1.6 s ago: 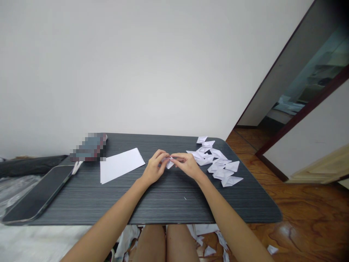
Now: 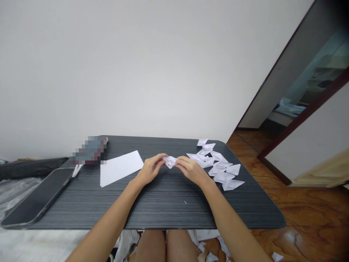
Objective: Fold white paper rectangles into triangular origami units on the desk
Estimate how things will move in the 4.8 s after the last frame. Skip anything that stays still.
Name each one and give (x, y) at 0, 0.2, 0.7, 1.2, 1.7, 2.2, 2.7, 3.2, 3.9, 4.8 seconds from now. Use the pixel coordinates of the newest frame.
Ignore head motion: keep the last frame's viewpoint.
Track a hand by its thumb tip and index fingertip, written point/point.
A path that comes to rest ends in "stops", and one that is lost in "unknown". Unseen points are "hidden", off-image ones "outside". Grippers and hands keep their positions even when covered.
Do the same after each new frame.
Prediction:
folded white paper boat: (170, 162) (171, 164) (171, 165) (171, 162) (172, 162) (170, 163) (169, 165) (171, 166) (171, 161) (194, 150)
left hand: (164, 162)/(169, 157) (162, 164)/(172, 161) (165, 166)/(168, 164) (168, 167)/(168, 163) (168, 167)/(171, 166) (170, 166)/(171, 161) (167, 162)/(171, 159) (171, 167)/(171, 173) (165, 163)/(167, 161) (136, 175)/(138, 156)
right hand: (178, 166)/(172, 165) (177, 167)/(174, 168) (178, 168)/(175, 169) (179, 166)/(176, 165) (178, 167)/(175, 168) (175, 164)/(176, 162) (175, 161)/(172, 167) (171, 166)/(172, 173) (179, 160)/(173, 162) (200, 148)/(193, 147)

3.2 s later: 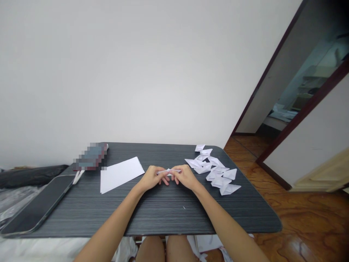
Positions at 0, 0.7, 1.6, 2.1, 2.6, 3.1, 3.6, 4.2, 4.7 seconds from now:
folded white paper boat: (170, 172) (170, 167) (192, 156) stops
left hand: (169, 172)/(170, 179) (164, 169)/(166, 167) (135, 181)/(137, 163) (139, 175)/(138, 163) (142, 176)/(138, 161) (142, 177)/(138, 159) (142, 179)/(140, 166) (136, 171)/(138, 169) (136, 169)/(137, 171)
right hand: (170, 171)/(171, 178) (177, 165)/(171, 167) (197, 154)/(191, 152) (196, 149)/(191, 147) (196, 150)/(195, 149) (196, 143)/(194, 144) (157, 166)/(155, 168) (142, 177)/(140, 172) (139, 172)/(136, 174)

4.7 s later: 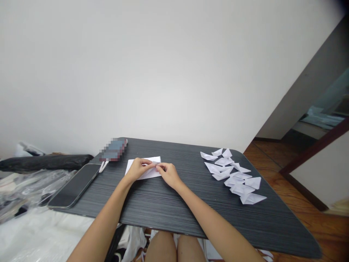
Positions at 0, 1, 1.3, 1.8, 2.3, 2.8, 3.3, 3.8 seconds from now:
white paper sheet: (143, 167) (145, 167) (145, 166) (134, 150) (177, 156) (191, 160) (190, 158) (194, 163)
stack of white paper: (143, 170) (145, 170) (145, 170) (145, 168) (134, 167) stops
left hand: (154, 164)/(155, 166) (157, 171)/(158, 168) (153, 166)/(154, 167) (134, 152)/(136, 152) (169, 142)/(169, 143) (178, 152)/(178, 150) (184, 157)/(187, 158) (191, 160)/(193, 159)
right hand: (157, 167)/(154, 169) (157, 168)/(155, 172) (160, 170)/(159, 171) (154, 177)/(156, 169) (185, 154)/(180, 154) (197, 156)/(193, 154) (202, 154)/(196, 144) (197, 155)/(197, 156)

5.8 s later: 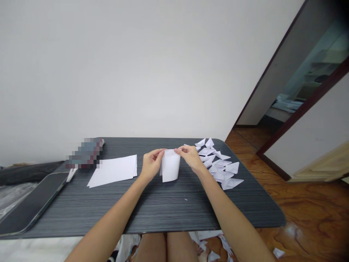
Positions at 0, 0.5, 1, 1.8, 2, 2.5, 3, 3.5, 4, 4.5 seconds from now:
white paper sheet: (171, 165) (166, 160) (160, 154) (167, 168) (169, 167) (167, 153) (173, 157) (172, 160) (173, 160) (174, 155)
left hand: (165, 152)/(168, 150) (159, 148)/(160, 147) (148, 145)/(149, 144) (164, 156)/(165, 159) (148, 145)/(150, 148) (162, 150)/(163, 152) (162, 151)/(164, 149) (165, 151)/(166, 158) (164, 151)/(167, 157) (167, 152)/(171, 158)
right hand: (174, 149)/(174, 152) (172, 153)/(171, 158) (170, 166)/(170, 166) (171, 159)/(170, 164) (176, 160)/(176, 165) (183, 143)/(179, 146) (177, 154)/(173, 151) (179, 157)/(172, 160) (181, 158)/(177, 164) (182, 155)/(178, 160)

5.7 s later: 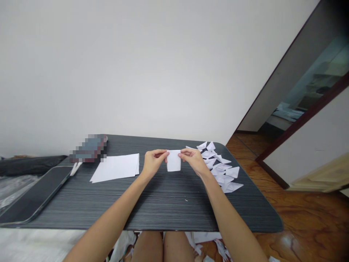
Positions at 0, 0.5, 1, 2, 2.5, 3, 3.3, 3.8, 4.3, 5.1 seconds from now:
white paper sheet: (174, 160) (175, 161) (173, 160) (167, 156) (175, 154) (175, 155) (175, 154) (175, 155) stops
left hand: (169, 153)/(170, 152) (170, 154)/(171, 157) (166, 153)/(165, 157) (159, 147)/(162, 151) (169, 152)/(172, 145) (169, 154)/(170, 153) (170, 155)/(172, 155) (170, 155)/(170, 152) (172, 158)/(173, 159) (172, 157)/(172, 155)
right hand: (178, 155)/(179, 154) (180, 152)/(178, 152) (177, 154)/(175, 157) (174, 154)/(172, 158) (180, 149)/(178, 156) (180, 153)/(180, 145) (177, 154)/(177, 154) (178, 153)/(182, 155) (176, 156)/(180, 158) (176, 157)/(176, 148)

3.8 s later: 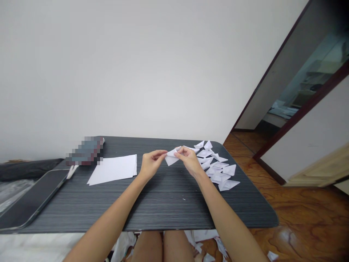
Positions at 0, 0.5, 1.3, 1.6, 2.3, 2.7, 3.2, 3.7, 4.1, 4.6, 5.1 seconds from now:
white paper sheet: (172, 156) (171, 160) (173, 158) (176, 154) (174, 162) (175, 164) (175, 166) (174, 166) (172, 168) (171, 160) (167, 159)
left hand: (167, 155)/(167, 153) (169, 159)/(170, 159) (169, 158)/(169, 155) (166, 157)/(171, 153) (168, 156)/(169, 161) (168, 158)/(169, 159) (170, 161)/(171, 163) (169, 162)/(171, 164) (169, 162)/(169, 168) (166, 154)/(170, 153) (165, 156)/(168, 154)
right hand: (175, 154)/(179, 155) (173, 157)/(177, 158) (172, 157)/(173, 148) (178, 155)/(177, 153) (173, 160)/(168, 158) (175, 162)/(169, 161) (175, 164)/(169, 164) (173, 162)/(171, 164) (172, 161)/(171, 168) (172, 155)/(171, 155) (169, 157)/(167, 158)

